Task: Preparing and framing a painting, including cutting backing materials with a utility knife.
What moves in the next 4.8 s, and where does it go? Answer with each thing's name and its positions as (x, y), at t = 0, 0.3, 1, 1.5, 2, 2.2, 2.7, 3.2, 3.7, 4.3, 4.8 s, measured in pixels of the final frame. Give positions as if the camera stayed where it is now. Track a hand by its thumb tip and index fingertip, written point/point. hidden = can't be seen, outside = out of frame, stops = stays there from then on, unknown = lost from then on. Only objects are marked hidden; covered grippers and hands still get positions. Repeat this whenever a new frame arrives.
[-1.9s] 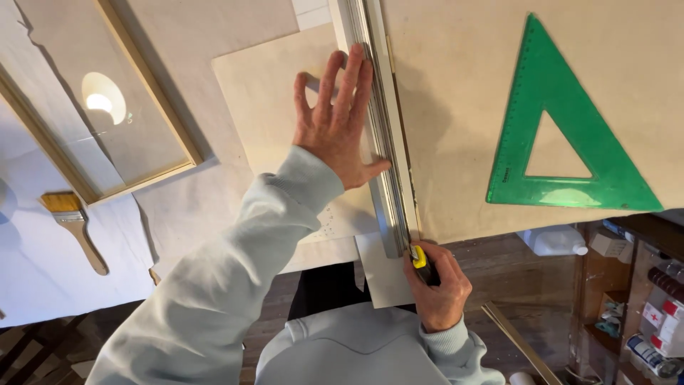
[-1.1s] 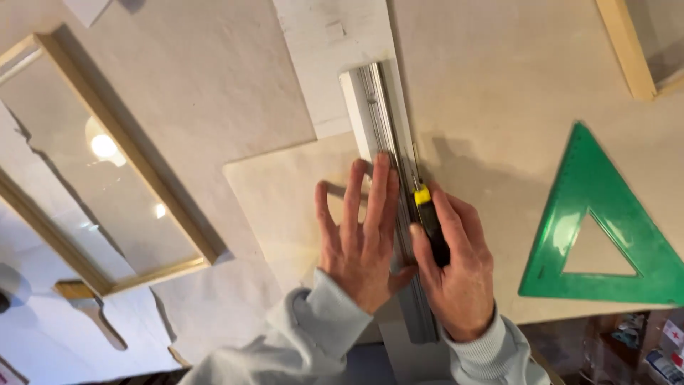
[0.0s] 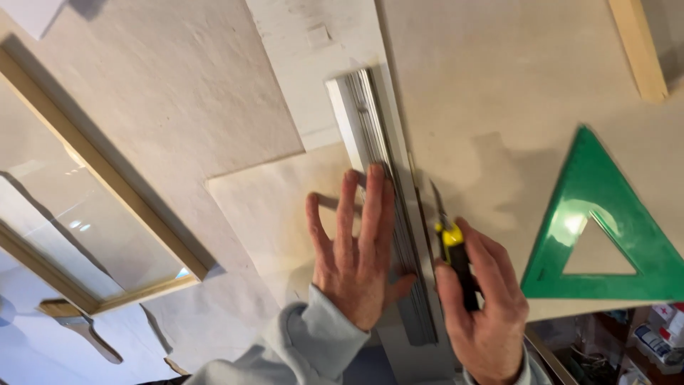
yellow and black utility knife: (458, 260) (477, 352) (459, 374) (487, 381) (434, 270) (402, 215) (385, 185) (388, 185) (391, 203) (394, 227) (399, 242)
long metal ruler: (387, 209) (393, 197) (399, 229) (398, 228) (386, 207) (384, 196) (378, 196) (381, 191) (384, 194) (381, 192) (382, 184)
left hand: (415, 276)/(391, 181) (420, 257)/(381, 156) (403, 267)/(367, 156) (410, 271)/(365, 156) (404, 258)/(366, 150) (402, 251)/(366, 150) (401, 262)/(371, 149) (401, 263)/(370, 149) (401, 241)/(377, 147) (380, 204)/(373, 144) (373, 211)/(370, 136)
right hand: (439, 271)/(459, 230) (462, 359)/(479, 324) (445, 378)/(457, 342) outside/(487, 352) (430, 275)/(444, 256) (406, 231)/(407, 190) (388, 205)/(383, 150) (394, 204)/(390, 155) (397, 223)/(392, 181) (403, 247)/(394, 206) (406, 261)/(401, 225)

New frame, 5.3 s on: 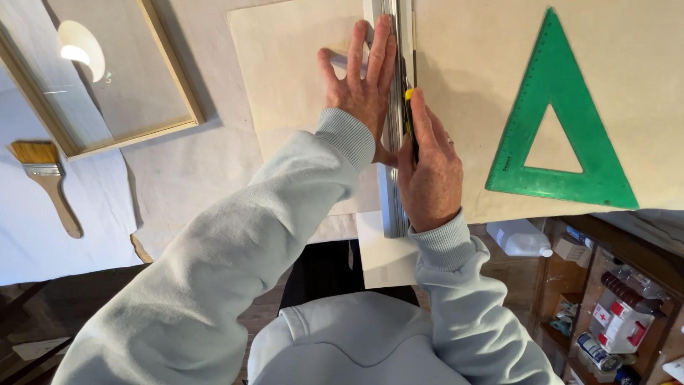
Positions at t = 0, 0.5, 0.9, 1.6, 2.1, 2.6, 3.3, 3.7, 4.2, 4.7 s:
yellow and black utility knife: (410, 120) (413, 145) (415, 167) (423, 201) (425, 222) (427, 235) (429, 247) (430, 248) (429, 252) (434, 68)
long metal ruler: (392, 91) (396, 91) (397, 94) (401, 102) (400, 106) (402, 107) (400, 108) (400, 107) (398, 105) (395, 95)
left hand: (393, 144)/(393, 33) (398, 156)/(393, 32) (402, 154)/(392, 30) (400, 153)/(389, 35) (398, 156)/(389, 39) (398, 158)/(390, 42) (397, 155)/(389, 43) (395, 156)/(385, 45) (398, 155)/(386, 39) (398, 159)/(393, 36)
right hand: (410, 144)/(416, 93) (413, 167)/(419, 120) (414, 185)/(423, 142) (423, 219)/(430, 181) (424, 237)/(433, 201) (426, 253)/(435, 216) (427, 265)/(436, 229) (429, 265)/(437, 230) (429, 275)/(436, 237) (431, 94)/(444, 36)

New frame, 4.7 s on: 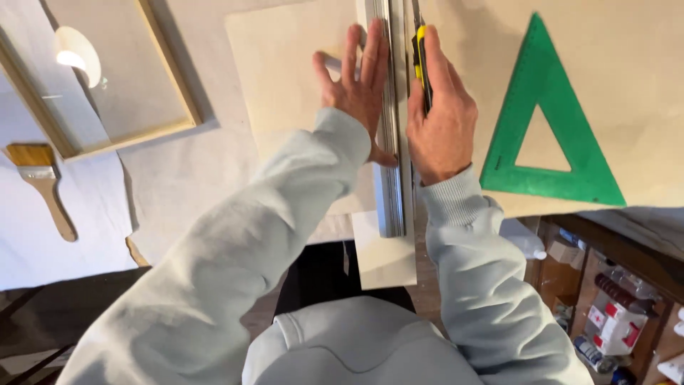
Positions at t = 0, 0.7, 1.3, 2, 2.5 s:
yellow and black utility knife: (421, 64) (392, 41) (399, 56) (402, 95) (404, 123)
right hand: (419, 91)/(429, 32) (397, 73)/(397, 10) (401, 86)/(404, 28) (404, 121)/(406, 72) (407, 145)/(409, 103)

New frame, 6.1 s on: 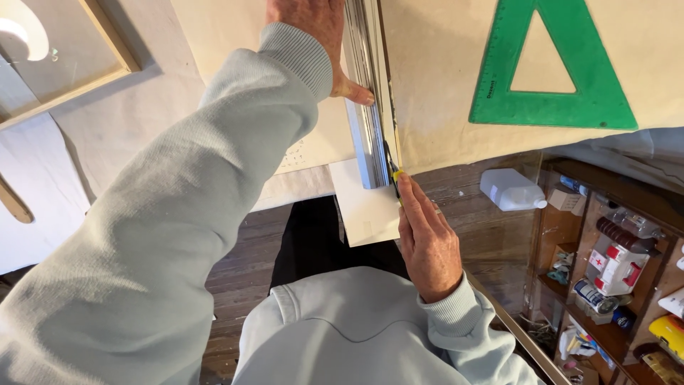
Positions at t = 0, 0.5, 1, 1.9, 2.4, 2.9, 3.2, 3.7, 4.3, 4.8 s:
yellow and black utility knife: (401, 192) (402, 200) (423, 224) (436, 127) (432, 136) stops
long metal ruler: hidden hidden (358, 47) (342, 32) (334, 38) (338, 42) (341, 65) (342, 66) (459, 70) (497, 41)
beige backing board: (256, 48) (256, 48) (256, 48) (256, 48) (256, 48) (256, 48) (256, 48) (256, 48) (256, 48) (242, 85)
right hand: (402, 213)/(403, 177) (404, 220)/(404, 184) (422, 232)/(429, 194) (421, 129)/(453, 85) (366, 188)/(380, 180) (372, 185)/(380, 185) (378, 180)/(385, 180) (354, 198)/(379, 178) (487, 210)/(499, 195) (508, 173)/(519, 162)

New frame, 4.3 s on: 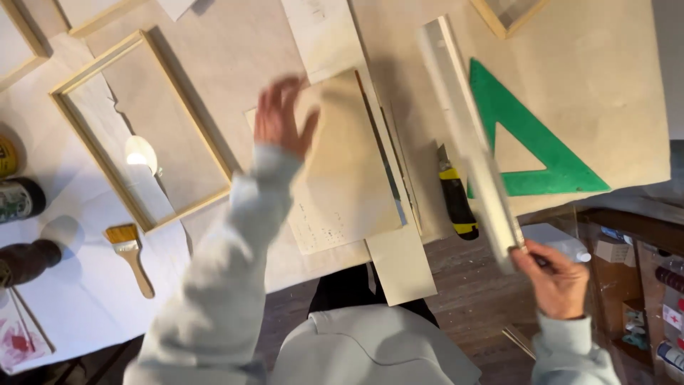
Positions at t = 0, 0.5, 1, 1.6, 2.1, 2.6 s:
long metal ruler: (472, 144) (500, 120) (486, 136) (486, 136) (486, 136) hidden
beige backing board: (328, 163) (309, 181) (306, 190) (308, 194) (312, 195) (288, 313)
colorful painting of buildings: (382, 150) (382, 150) (382, 150) (380, 148) (407, 149) (463, 207)
left hand: (319, 111)/(311, 78) (324, 268)/(297, 228) (325, 266)/(304, 229) (325, 268)/(306, 230) (321, 269)/(309, 233) (352, 296)/(324, 291)
right hand: (517, 257)/(526, 243) (531, 223)/(540, 213) (414, 246)/(419, 226) (395, 213)/(405, 189) (478, 222)/(476, 197) (622, 338)/(612, 301)

